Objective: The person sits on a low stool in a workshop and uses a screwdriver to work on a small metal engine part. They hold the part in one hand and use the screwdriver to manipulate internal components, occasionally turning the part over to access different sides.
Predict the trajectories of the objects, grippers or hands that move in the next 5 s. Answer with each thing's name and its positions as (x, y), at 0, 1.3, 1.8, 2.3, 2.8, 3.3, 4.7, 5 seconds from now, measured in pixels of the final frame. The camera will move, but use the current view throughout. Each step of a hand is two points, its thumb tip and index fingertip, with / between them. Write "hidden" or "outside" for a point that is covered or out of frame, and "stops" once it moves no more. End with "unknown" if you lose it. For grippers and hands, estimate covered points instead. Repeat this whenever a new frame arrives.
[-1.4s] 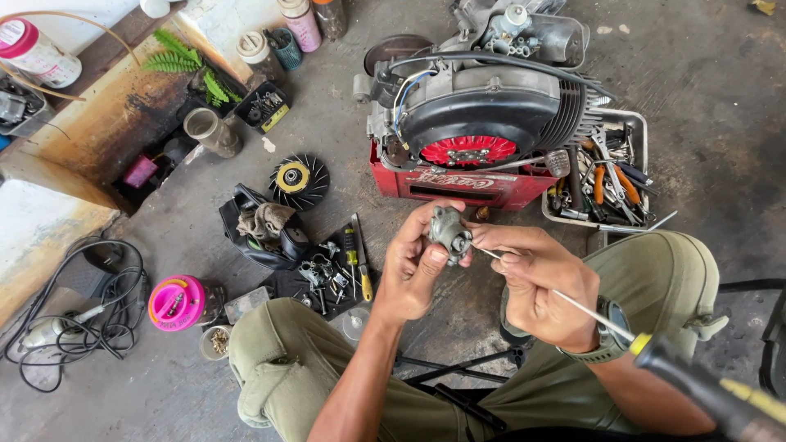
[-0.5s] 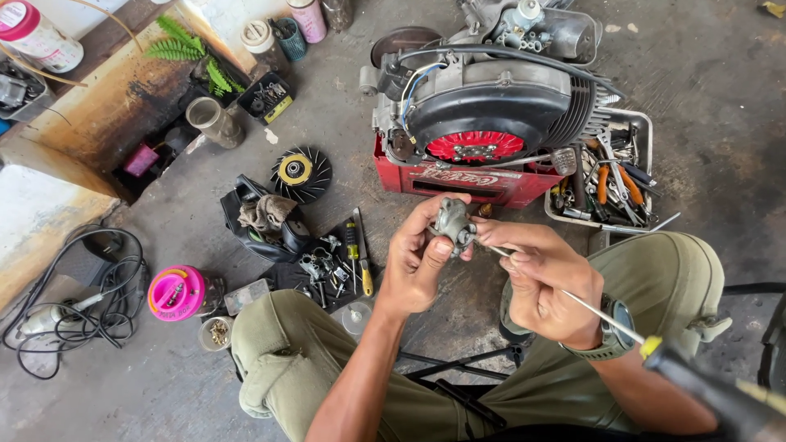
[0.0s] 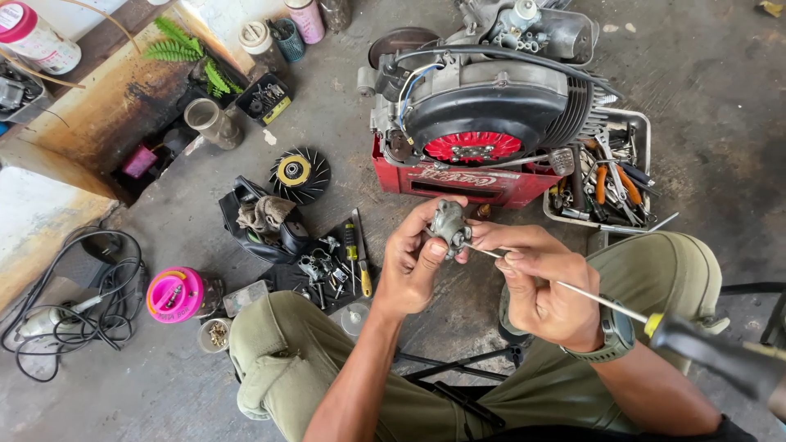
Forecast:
long screwdriver with black and yellow handle: (652, 324) (649, 328) (656, 312) (687, 304) (684, 344) (682, 317) (692, 283) (689, 280)
left hand: (444, 239)/(459, 197) (443, 238)/(460, 201) (444, 239)/(461, 201) (447, 249)/(464, 205) (446, 260)/(469, 215) (448, 262)/(469, 218) (443, 254)/(467, 212) (444, 254)/(468, 213)
right hand: (508, 259)/(507, 255) (506, 253)/(511, 253) (504, 255)/(511, 255) (520, 264)/(526, 259) (526, 274)/(532, 264) (522, 279)/(529, 271) (529, 263)/(534, 251) (530, 261)/(539, 253)

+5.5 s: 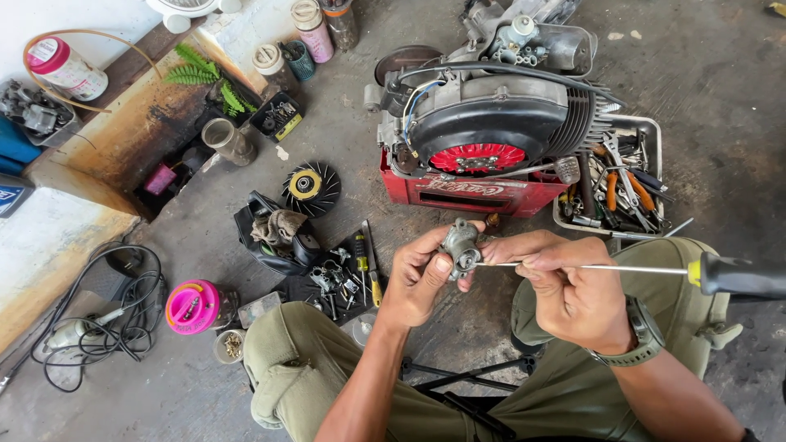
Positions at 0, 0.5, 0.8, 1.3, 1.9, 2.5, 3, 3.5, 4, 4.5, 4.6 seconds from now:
long screwdriver with black and yellow handle: (694, 273) (684, 259) (690, 255) (680, 265) (711, 282) (691, 275) (692, 259) (662, 334) (644, 351) (641, 341) (620, 354)
left hand: (449, 263)/(477, 226) (451, 261)/(479, 228) (452, 262)/(482, 230) (450, 264)/(481, 231) (450, 270)/(485, 238) (449, 268)/(481, 234) (451, 268)/(479, 231) (451, 265)/(472, 225) (446, 263)/(455, 217) (450, 264)/(461, 219) (451, 264)/(462, 218)
right hand: (536, 271)/(540, 262) (533, 269)/(533, 262) (536, 271)/(536, 263) (531, 275)/(528, 268) (543, 282)/(542, 275) (531, 278)/(533, 271) (527, 273)/(533, 261) (512, 279)/(521, 273) (509, 279)/(510, 277) (499, 278)/(510, 280) (497, 273)/(511, 277)

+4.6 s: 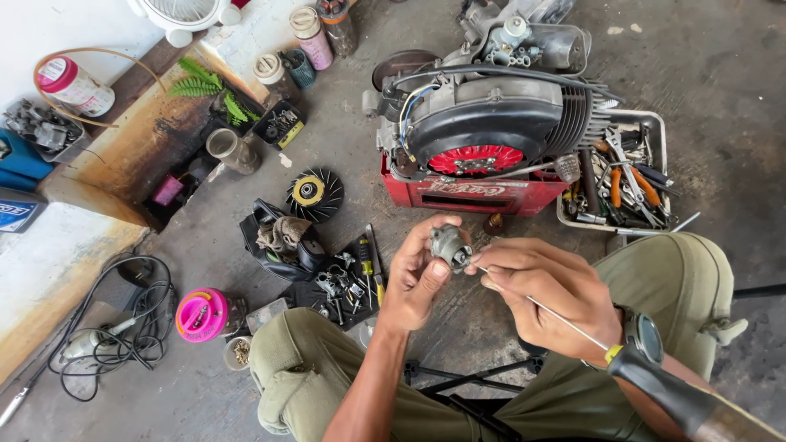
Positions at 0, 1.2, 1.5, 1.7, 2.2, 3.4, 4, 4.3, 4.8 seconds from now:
small gray metal engine part: (450, 247) (444, 240) (447, 239) (447, 236) (447, 236) (440, 231) (435, 231) (442, 232) (446, 233)
long screwdriver with black and yellow handle: (613, 354) (612, 344) (612, 348) (618, 334) (607, 326) (592, 331) (625, 329) (603, 345) (573, 355)
left hand: (446, 267)/(457, 221) (436, 251)/(451, 213) (439, 248)/(455, 211) (438, 245)/(454, 209) (436, 246)/(455, 209) (429, 242)/(447, 206) (422, 240)/(445, 206) (427, 241)/(452, 211) (434, 240)/(454, 210)
right hand: (491, 275)/(505, 279) (488, 267)/(500, 286) (497, 267)/(505, 285) (501, 262)/(507, 281) (484, 264)/(495, 287) (481, 259)/(491, 275) (483, 265)/(497, 277) (477, 269)/(487, 280) (471, 267)/(476, 275)

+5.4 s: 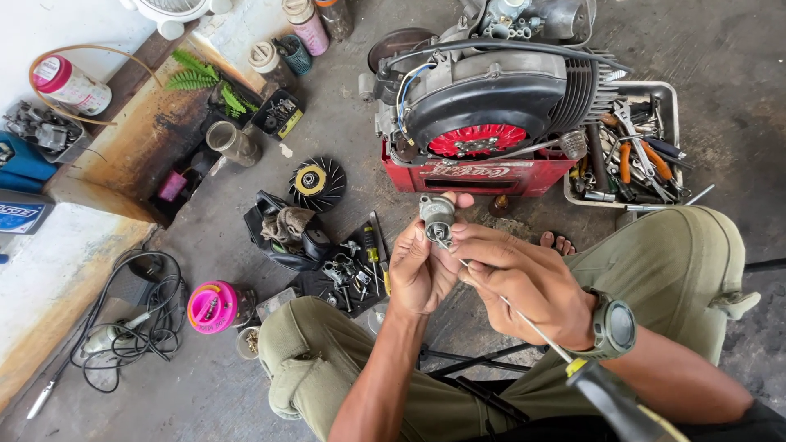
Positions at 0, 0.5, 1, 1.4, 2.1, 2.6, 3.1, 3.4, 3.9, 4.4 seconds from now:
long screwdriver with black and yellow handle: (576, 367) (592, 357) (601, 349) (615, 348) (618, 338) (601, 331) (605, 347) (613, 339) (612, 344) (625, 322)
left hand: (423, 225)/(451, 194) (426, 231)/(435, 182) (426, 237)/(439, 198) stops
right hand: (466, 266)/(467, 272) (467, 262)/(469, 263) (469, 259)/(475, 257) (476, 260)/(472, 265) (470, 262)/(475, 262) (465, 249)/(474, 247) (471, 258)/(477, 257) (481, 256)/(488, 260) (478, 257)/(488, 261) (481, 251)/(493, 259)

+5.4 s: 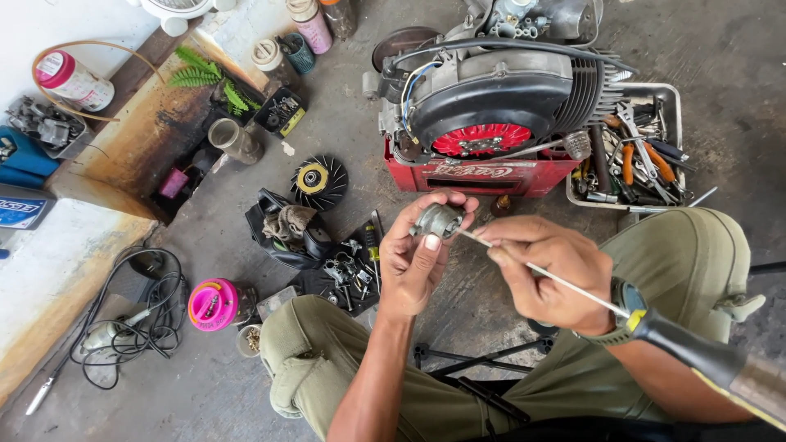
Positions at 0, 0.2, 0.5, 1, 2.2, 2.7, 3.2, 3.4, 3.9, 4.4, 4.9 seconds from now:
long screwdriver with black and yellow handle: (636, 319) (636, 322) (636, 319) (634, 329) (632, 301) (623, 299) (615, 310) (620, 297) (605, 316) (613, 320) (622, 333)
right hand: (497, 248)/(507, 267) (495, 249)/(506, 265) (492, 245)/(505, 255) (501, 247)/(506, 263) (502, 237)/(507, 253) (493, 233)/(506, 246) (486, 237)/(497, 247) (483, 237)/(496, 245) (481, 241)/(489, 247) (480, 238)/(491, 241) (483, 246)/(486, 249)

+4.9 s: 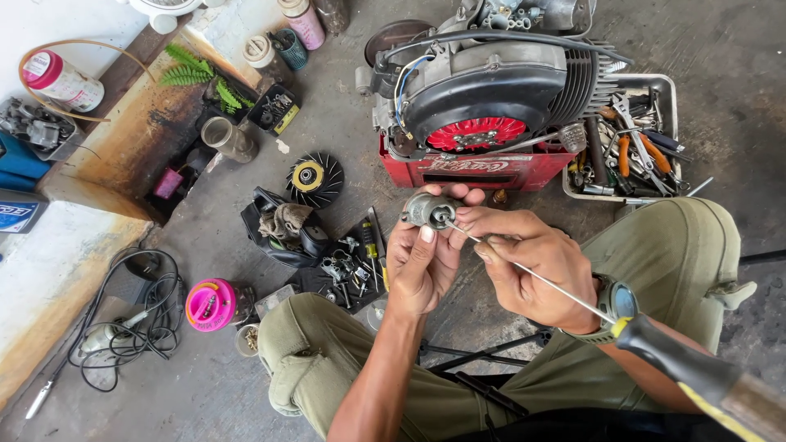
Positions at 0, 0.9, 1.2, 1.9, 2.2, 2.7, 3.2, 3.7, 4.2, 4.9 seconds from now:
small gray metal engine part: (430, 211) (437, 210) (400, 196) (455, 235) (456, 240) (473, 246) (465, 238) (453, 241) (448, 232) (445, 228)
long screwdriver with black and yellow handle: (619, 327) (595, 293) (714, 248) (719, 245) (733, 275) (730, 363) (659, 390) (687, 397) (672, 371) (692, 334)
left hand: (434, 229)/(439, 189) (443, 226)/(432, 194) (418, 217)/(411, 192) (440, 226)/(455, 242) (442, 226)/(468, 240) (457, 230)/(478, 243) (448, 226)/(459, 244) (434, 227)/(456, 241) (427, 226)/(450, 231) (423, 222)/(445, 226)
right hand: (478, 241)/(481, 244) (463, 222)/(478, 227) (550, 174)/(548, 180) (534, 236)/(549, 227) (537, 245)/(535, 239) (536, 269)/(523, 270) (509, 271)/(520, 271) (504, 277)/(517, 278) (483, 277)/(485, 275) (502, 266)/(502, 279)

